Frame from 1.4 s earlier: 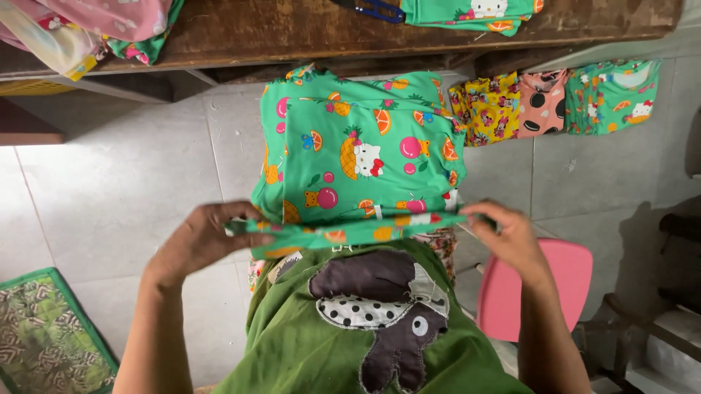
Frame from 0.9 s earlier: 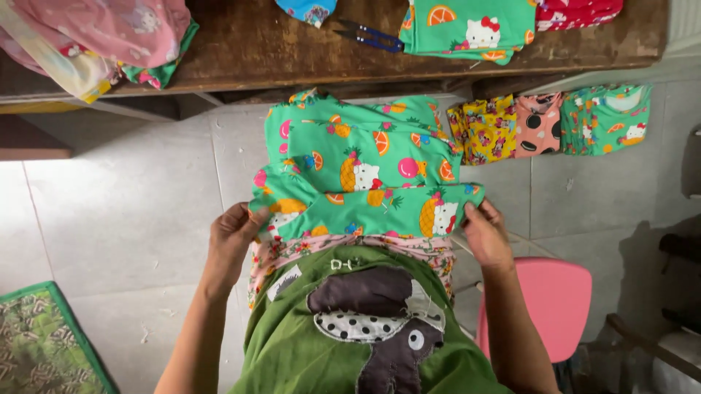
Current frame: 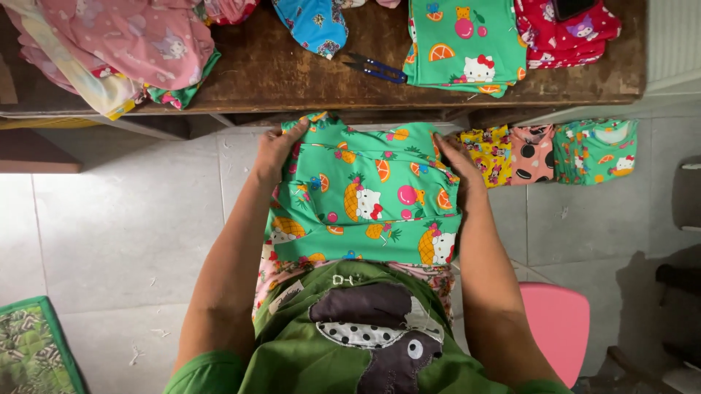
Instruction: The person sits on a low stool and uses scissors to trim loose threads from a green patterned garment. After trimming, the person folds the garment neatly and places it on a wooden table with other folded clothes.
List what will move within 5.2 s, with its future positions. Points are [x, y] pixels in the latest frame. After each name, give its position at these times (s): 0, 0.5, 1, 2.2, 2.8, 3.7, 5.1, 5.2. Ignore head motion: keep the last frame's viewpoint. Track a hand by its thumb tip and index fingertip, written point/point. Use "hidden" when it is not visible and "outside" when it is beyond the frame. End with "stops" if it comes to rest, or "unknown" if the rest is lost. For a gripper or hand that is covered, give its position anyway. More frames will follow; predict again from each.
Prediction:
green Hello Kitty fruit-print shirt: [365, 192] [352, 208] [364, 205] [371, 211] [356, 217] [295, 215] [317, 182] [316, 183]
left hand: [306, 123]/[304, 132] [265, 173]/[272, 175] [286, 162]/[277, 165] [271, 187]/[274, 171] [420, 229]/[395, 178] [276, 202]/[286, 195] [276, 208]/[269, 198] [275, 212]/[266, 204]
right hand: [438, 135]/[436, 139] [485, 181]/[493, 183] [453, 190]/[461, 169] [488, 203]/[491, 198] [456, 206]/[452, 199] [367, 197]/[365, 188] [353, 216]/[360, 218] [353, 210]/[363, 215]

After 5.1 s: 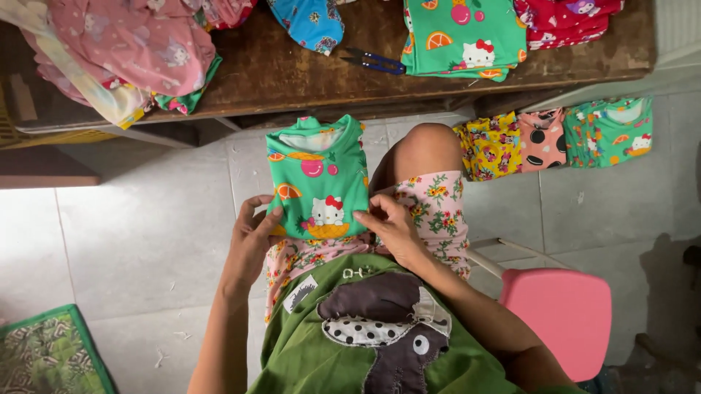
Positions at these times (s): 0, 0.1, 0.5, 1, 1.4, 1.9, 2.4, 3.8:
green Hello Kitty fruit-print shirt: [318, 181] [316, 181] [316, 180] [317, 180] [315, 179] [317, 180] [328, 180] [579, 222]
left hand: [278, 208]/[271, 198] [277, 212]/[269, 205] [280, 218]/[278, 214] [286, 194]/[283, 190] [262, 200]/[266, 197] [311, 179]/[300, 148] [319, 174]/[315, 167] [539, 105]/[559, 81]
right hand: [355, 212]/[362, 214] [354, 207]/[365, 211] [366, 202]/[373, 205] [350, 163]/[359, 169] [356, 158]/[362, 163] [321, 176]/[334, 144] [368, 188]/[364, 187] [618, 225]/[589, 219]

